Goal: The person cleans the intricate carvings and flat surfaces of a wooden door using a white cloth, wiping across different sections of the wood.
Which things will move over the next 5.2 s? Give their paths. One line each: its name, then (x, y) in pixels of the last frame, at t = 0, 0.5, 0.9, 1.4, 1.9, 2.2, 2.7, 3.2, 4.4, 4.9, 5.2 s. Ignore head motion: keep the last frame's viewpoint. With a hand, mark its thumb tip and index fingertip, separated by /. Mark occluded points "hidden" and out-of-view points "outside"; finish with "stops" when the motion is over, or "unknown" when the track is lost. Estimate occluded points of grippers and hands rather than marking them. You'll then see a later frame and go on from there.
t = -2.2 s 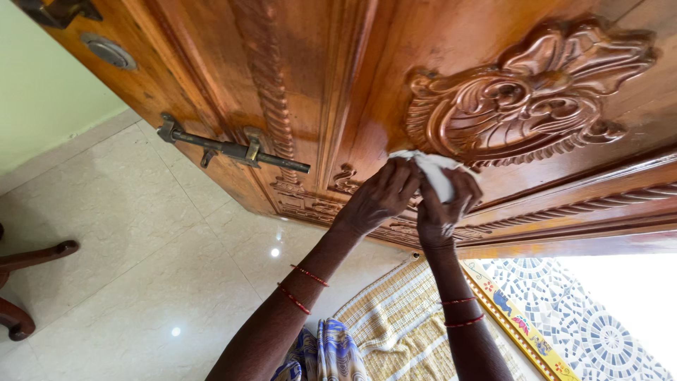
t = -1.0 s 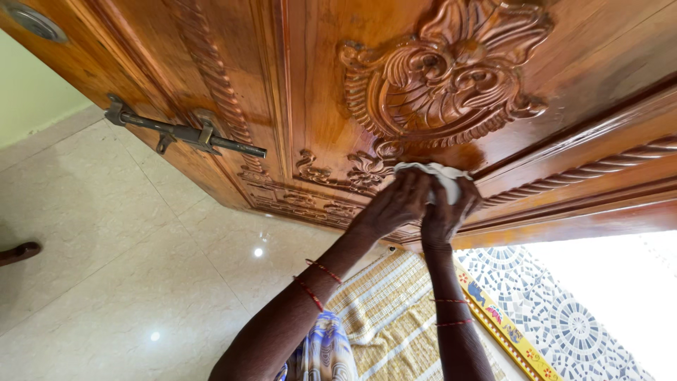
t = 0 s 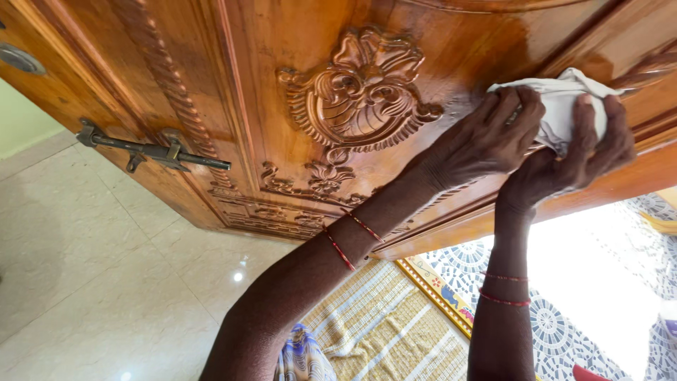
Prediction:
white cloth: (559, 104) (464, 180) (407, 183) (381, 180) (334, 176) (313, 180) (279, 157) (252, 129) (354, 2) (438, 102) (467, 53)
left hand: (512, 119)/(517, 99) (426, 198)/(432, 181) (384, 188)/(384, 180) (356, 191)/(356, 177) (319, 185)/(320, 171) (289, 188)/(292, 170) (261, 171)/(260, 149) (230, 149)/(228, 124) (319, 64)/(313, 17) (402, 122)/(410, 90) (425, 75)/(435, 38)
right hand: (555, 117)/(582, 105) (449, 182)/(460, 178) (408, 208)/(409, 185) (380, 197)/(390, 184) (335, 186)/(344, 175) (311, 192)/(307, 180) (287, 172)/(282, 157) (269, 154)/(245, 126) (337, 32)/(323, 7) (411, 111)/(427, 96) (439, 75)/(457, 56)

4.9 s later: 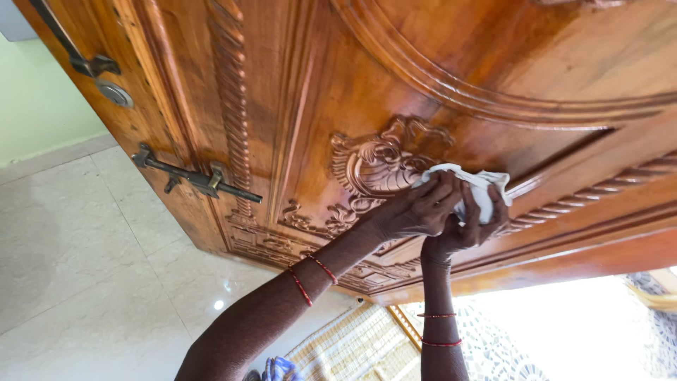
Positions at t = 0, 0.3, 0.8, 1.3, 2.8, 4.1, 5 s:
white cloth: (473, 190) (499, 161) (466, 195) (385, 198) (366, 186) (439, 148) (488, 157)
left hand: (443, 201)/(453, 180) (465, 170)/(477, 149) (446, 206)/(458, 191) (366, 200)/(374, 186) (331, 194)/(334, 175) (412, 154)/(416, 136) (456, 173)/(464, 155)
right hand: (450, 193)/(465, 185) (474, 171)/(491, 161) (455, 200)/(469, 195) (377, 207)/(381, 194) (346, 183)/(353, 180) (415, 149)/(435, 128) (459, 165)/(478, 159)

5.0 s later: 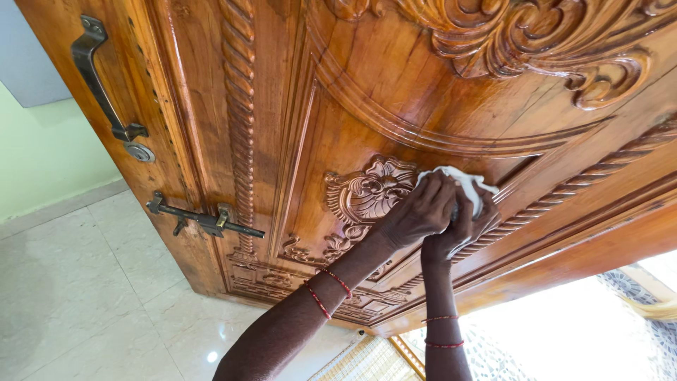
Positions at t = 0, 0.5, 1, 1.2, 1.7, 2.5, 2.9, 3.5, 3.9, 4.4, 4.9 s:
white cloth: (462, 185) (494, 182) (453, 188) (477, 179) (455, 187) (467, 174) (475, 194) (455, 171) (428, 166) (347, 161) (325, 153)
left hand: (438, 199)/(443, 184) (471, 199)/(472, 177) (436, 198)/(434, 181) (469, 192)/(468, 175) (445, 205)/(449, 187) (456, 193)/(460, 175) (466, 212)/(468, 197) (446, 187)/(447, 169) (408, 176)/(411, 161) (327, 159)/(334, 143) (314, 163)/(317, 140)
right hand: (440, 193)/(454, 187) (472, 183)/(486, 179) (436, 193)/(447, 188) (460, 185)/(478, 181) (442, 199)/(457, 195) (453, 183)/(470, 180) (463, 202)/(478, 202) (440, 176)/(456, 175) (412, 167)/(427, 163) (351, 172)/(346, 161) (324, 168)/(326, 158)

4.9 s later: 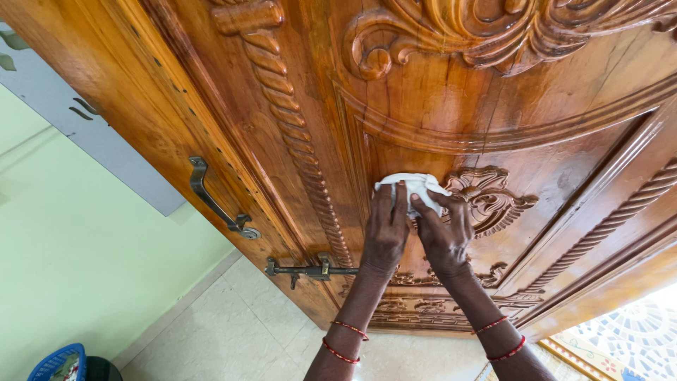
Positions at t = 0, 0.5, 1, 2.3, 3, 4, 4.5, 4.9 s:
white cloth: (415, 190) (413, 180) (457, 173) (466, 200) (529, 195) (489, 237) (486, 235) (490, 252)
left hand: (406, 203)/(403, 181) (404, 198)/(401, 175) (439, 192)/(439, 168) (449, 213)/(446, 194) (519, 216)/(515, 192) (486, 251)/(485, 232) (475, 255)/(471, 235) (469, 272)/(466, 251)
right hand: (418, 204)/(417, 195) (415, 198)/(416, 187) (455, 194)/(459, 186) (461, 215)/(461, 202) (515, 211)/(527, 198) (482, 252)/(490, 236) (472, 250)/(480, 235) (485, 265)/(480, 253)

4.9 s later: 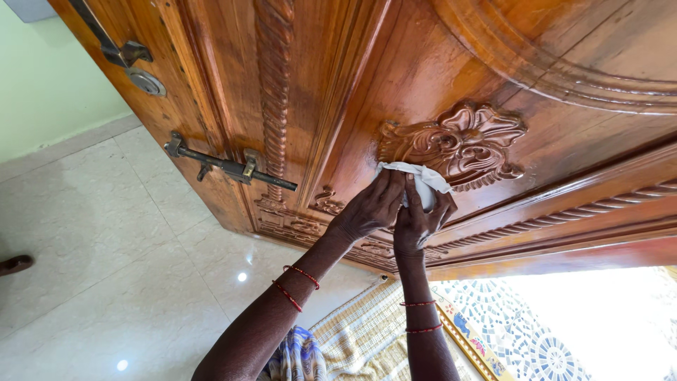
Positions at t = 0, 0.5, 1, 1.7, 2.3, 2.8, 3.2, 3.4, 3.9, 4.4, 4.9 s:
white cloth: (420, 181) (506, 179) (452, 190) (417, 187) (432, 131) (413, 160) (411, 179) (416, 181) (470, 147) (446, 173) (443, 178)
left hand: (392, 195)/(399, 173) (480, 193)/(497, 171) (435, 209)/(453, 189) (401, 204)/(419, 189) (408, 150)/(413, 120) (389, 177)/(384, 151) (384, 197)/(381, 173) (386, 202)/(387, 178) (436, 167)/(452, 138) (423, 193)/(443, 171) (409, 190)/(427, 168)
right hand: (409, 193)/(410, 179) (485, 186)/(507, 180) (437, 202)/(461, 193) (422, 210)/(419, 202) (415, 145)/(429, 130) (393, 172)/(396, 159) (404, 192)/(393, 180) (409, 199)/(398, 184) (446, 154)/(463, 139) (420, 178)/(450, 176) (435, 201)/(443, 174)

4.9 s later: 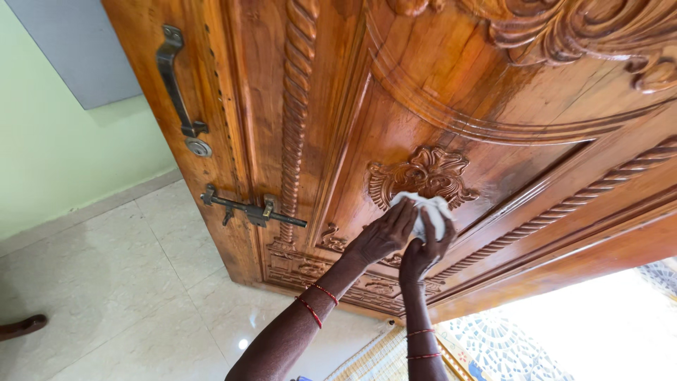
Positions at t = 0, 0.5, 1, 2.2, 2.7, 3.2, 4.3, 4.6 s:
white cloth: (426, 212) (481, 155) (496, 187) (469, 216) (444, 225) (418, 221) (398, 190) (395, 209)
left hand: (400, 224)/(412, 205) (448, 169)/(459, 150) (472, 199)/(483, 178) (455, 233)/(485, 226) (430, 247)/(457, 240) (399, 237)/(428, 239) (381, 215)/(377, 194) (373, 236)/(373, 215)
right hand: (422, 232)/(426, 208) (473, 154)/(474, 147) (478, 193)/(497, 182) (428, 226)/(449, 223) (391, 237)/(409, 235) (366, 235)/(384, 231) (376, 199)/(383, 188) (383, 220)/(377, 209)

